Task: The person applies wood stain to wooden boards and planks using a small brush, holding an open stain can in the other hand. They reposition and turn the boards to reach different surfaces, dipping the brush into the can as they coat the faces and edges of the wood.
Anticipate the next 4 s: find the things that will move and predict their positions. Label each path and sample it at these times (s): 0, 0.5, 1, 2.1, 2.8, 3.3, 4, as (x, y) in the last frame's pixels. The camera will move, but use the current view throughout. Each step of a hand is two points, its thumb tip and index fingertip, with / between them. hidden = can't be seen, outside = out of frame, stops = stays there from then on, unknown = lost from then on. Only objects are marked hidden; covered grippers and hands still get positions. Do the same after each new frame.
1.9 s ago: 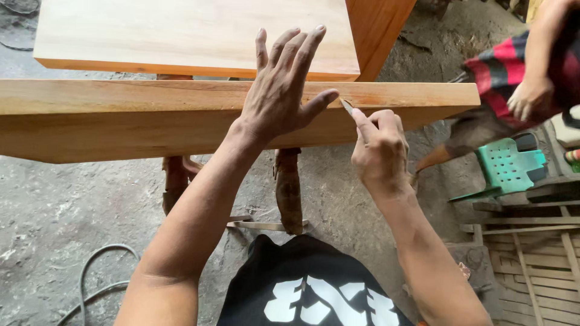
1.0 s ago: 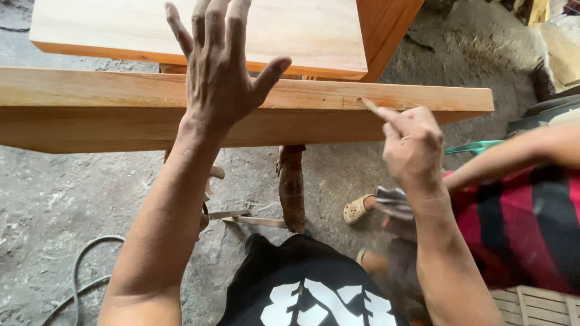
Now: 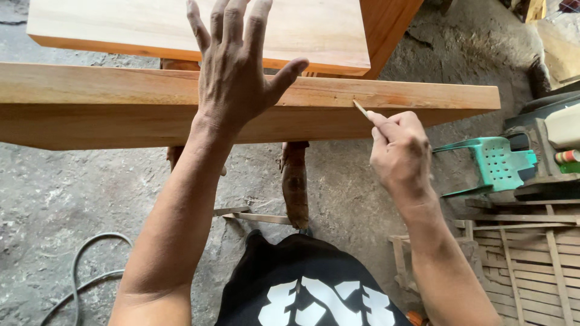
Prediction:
large brown wooden board: (249, 110) (250, 112) (262, 116) (250, 111) (243, 108) (240, 108) (234, 107)
small blade-like applicator brush: (365, 112) (367, 118) (370, 113) (364, 105) (362, 107) (348, 105) (337, 110)
left hand: (301, 65)/outside (297, 66)/(261, 3) (288, 74)/(256, 20) (310, 71)/(275, 15) (306, 64)/(272, 7) (310, 62)/(271, 7) (303, 63)/(268, 10)
right hand: (382, 123)/(377, 111) (380, 124)/(373, 108) (379, 127)/(377, 116) (379, 124)/(370, 109) (371, 123)/(364, 111) (361, 118)/(354, 107) (351, 124)/(345, 109)

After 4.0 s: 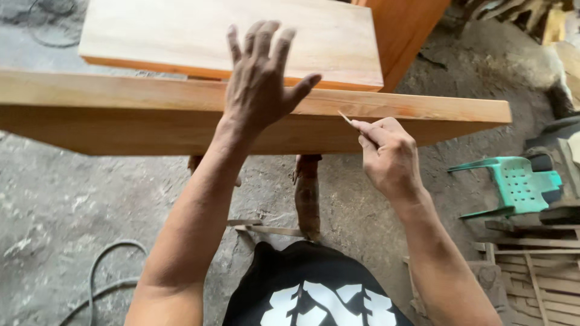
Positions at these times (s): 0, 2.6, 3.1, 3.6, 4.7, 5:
large brown wooden board: (254, 118) hidden hidden hidden hidden (224, 127)
small blade-like applicator brush: (351, 122) hidden hidden (438, 274) (462, 183) (474, 140)
yellow-labelled stain can: hidden (466, 325) (460, 319) (412, 268) (370, 170) (408, 147)
round metal can lid: hidden outside (467, 323) (426, 276) (385, 167) (442, 144)
right hand: (364, 136)/(358, 121) (457, 325)/outside (453, 308)/(480, 325) (407, 265)/(441, 274) (363, 163)/(409, 164) (412, 132)/(449, 138)

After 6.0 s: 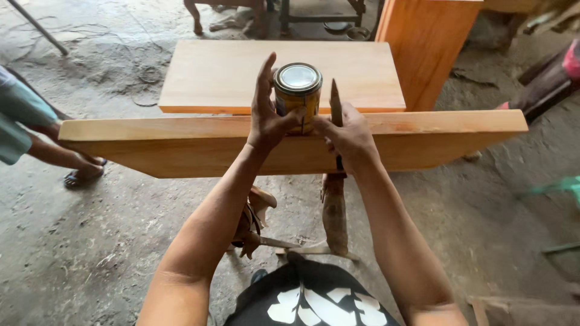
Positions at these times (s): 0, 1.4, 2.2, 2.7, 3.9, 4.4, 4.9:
large brown wooden board: (295, 145) (285, 143) (274, 145) (268, 142) (269, 144) (260, 143) (259, 145)
small blade-like applicator brush: (336, 113) (349, 100) (365, 109) (309, 103) (360, 141) (344, 149) (342, 146)
yellow-labelled stain can: (297, 100) (324, 89) (267, 87) (284, 101) (274, 78) (266, 81) (269, 79)
round metal can lid: (297, 77) (284, 78) hidden hidden hidden hidden hidden
left hand: (303, 109)/(269, 53) (284, 92)/(292, 62) (278, 113)/(251, 66) (281, 119)/(268, 73) (281, 101)/(247, 58) (272, 107)/(241, 61) (276, 102)/(244, 60)
right hand: (310, 119)/(322, 109) (311, 119)/(323, 91) (354, 121)/(359, 106) (332, 110)/(327, 96) (376, 149)/(367, 138) (354, 160)/(349, 148) (354, 158)/(348, 149)

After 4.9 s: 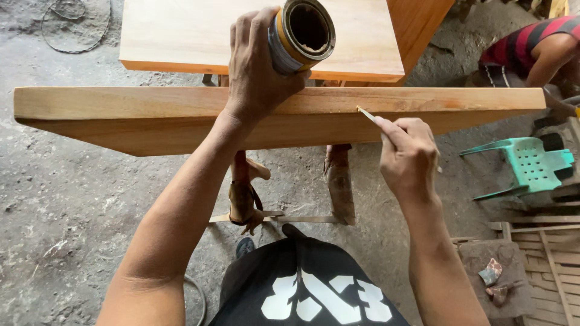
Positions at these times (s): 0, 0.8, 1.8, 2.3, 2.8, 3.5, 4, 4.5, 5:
large brown wooden board: (285, 118) (280, 112) (276, 111) (286, 109) (287, 109) (297, 110) (295, 110) (288, 113) (262, 108)
small blade-like applicator brush: (372, 118) (361, 107) (400, 106) (348, 106) (342, 106) (343, 103) (373, 101) (297, 121) (306, 114)
yellow-labelled stain can: (301, 36) (303, 32) (302, 29) (308, 30) (308, 26) (311, 21) (196, 12) (198, 25) (183, 20)
left hand: (302, 65)/(277, 9) (301, 58)/outside (301, 55)/outside (307, 54)/outside (308, 52)/outside (311, 49)/outside (226, 43)/outside (220, 56)/(164, 10) (205, 57)/(153, 6)
right hand: (384, 130)/(379, 121) (371, 119)/(366, 110) (401, 118)/(394, 107) (362, 122)/(355, 109) (358, 121)/(351, 108) (357, 114)/(349, 101) (382, 111)/(379, 99) (317, 125)/(312, 119) (322, 130)/(320, 120)

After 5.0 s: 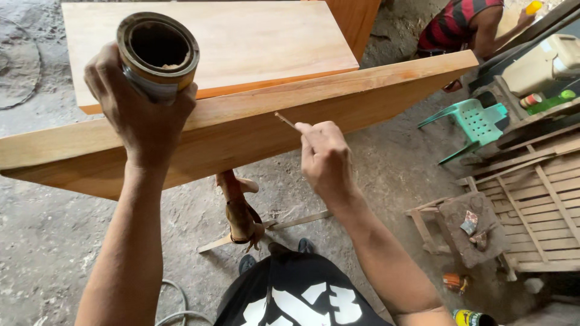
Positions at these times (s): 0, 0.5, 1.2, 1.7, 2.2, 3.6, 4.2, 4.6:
large brown wooden board: (249, 127) (254, 130) (256, 128) hidden hidden (276, 116) (323, 90) (285, 103)
small blade-like applicator brush: (290, 123) (395, 95) (380, 85) (378, 121) (394, 163) (447, 51) (442, 56) (384, 4)
yellow-labelled stain can: (157, 60) (159, 59) (163, 58) hidden hidden hidden (186, 25) (187, 21)
left hand: (183, 89)/(126, 52) (185, 89)/(127, 51) (185, 80)/(142, 49) unknown
right hand: (308, 134)/(303, 126) (399, 104)/(398, 93) (390, 91)/(386, 83) (386, 122)/(383, 121) (399, 166)/(396, 163) (437, 64)/(428, 65) (432, 64)/(418, 63) (389, 16)/(386, 26)

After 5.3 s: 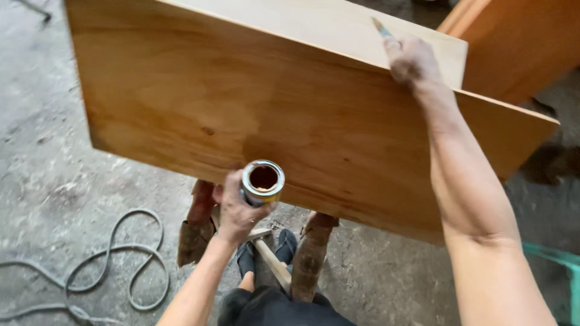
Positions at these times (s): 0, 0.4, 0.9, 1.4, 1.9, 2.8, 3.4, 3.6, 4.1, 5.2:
large brown wooden board: (290, 118) (309, 145) (290, 151) (290, 151) (290, 151) (290, 151) (270, 127) (272, 125) (270, 143) (286, 142)
small blade-like applicator brush: (385, 34) (379, 62) (367, 123) (360, 225) (337, 282) outside outside outside outside (332, 251)
yellow-labelled stain can: (261, 184) (262, 194) (264, 190) (301, 227) (307, 288) outside outside outside (359, 325) (228, 180)
round metal can lid: hidden hidden hidden hidden hidden (266, 233) (259, 198) (262, 199) (248, 232) hidden
left hand: (275, 199)/(253, 168) (272, 214)/(246, 178) (278, 207)/(255, 175) (305, 250)/(292, 208) (307, 307)/(300, 266) (280, 231)/(281, 219) (258, 168)/(264, 168) (261, 171)/(267, 172) (254, 206)/(260, 206) (238, 198)/(213, 160)
right hand: (387, 38)/(393, 55) (379, 64)/(387, 80) (366, 130)/(363, 129) (359, 235)/(353, 233) (314, 297)/(339, 277) outside outside outside (354, 325)/outside (335, 263)/(335, 253)

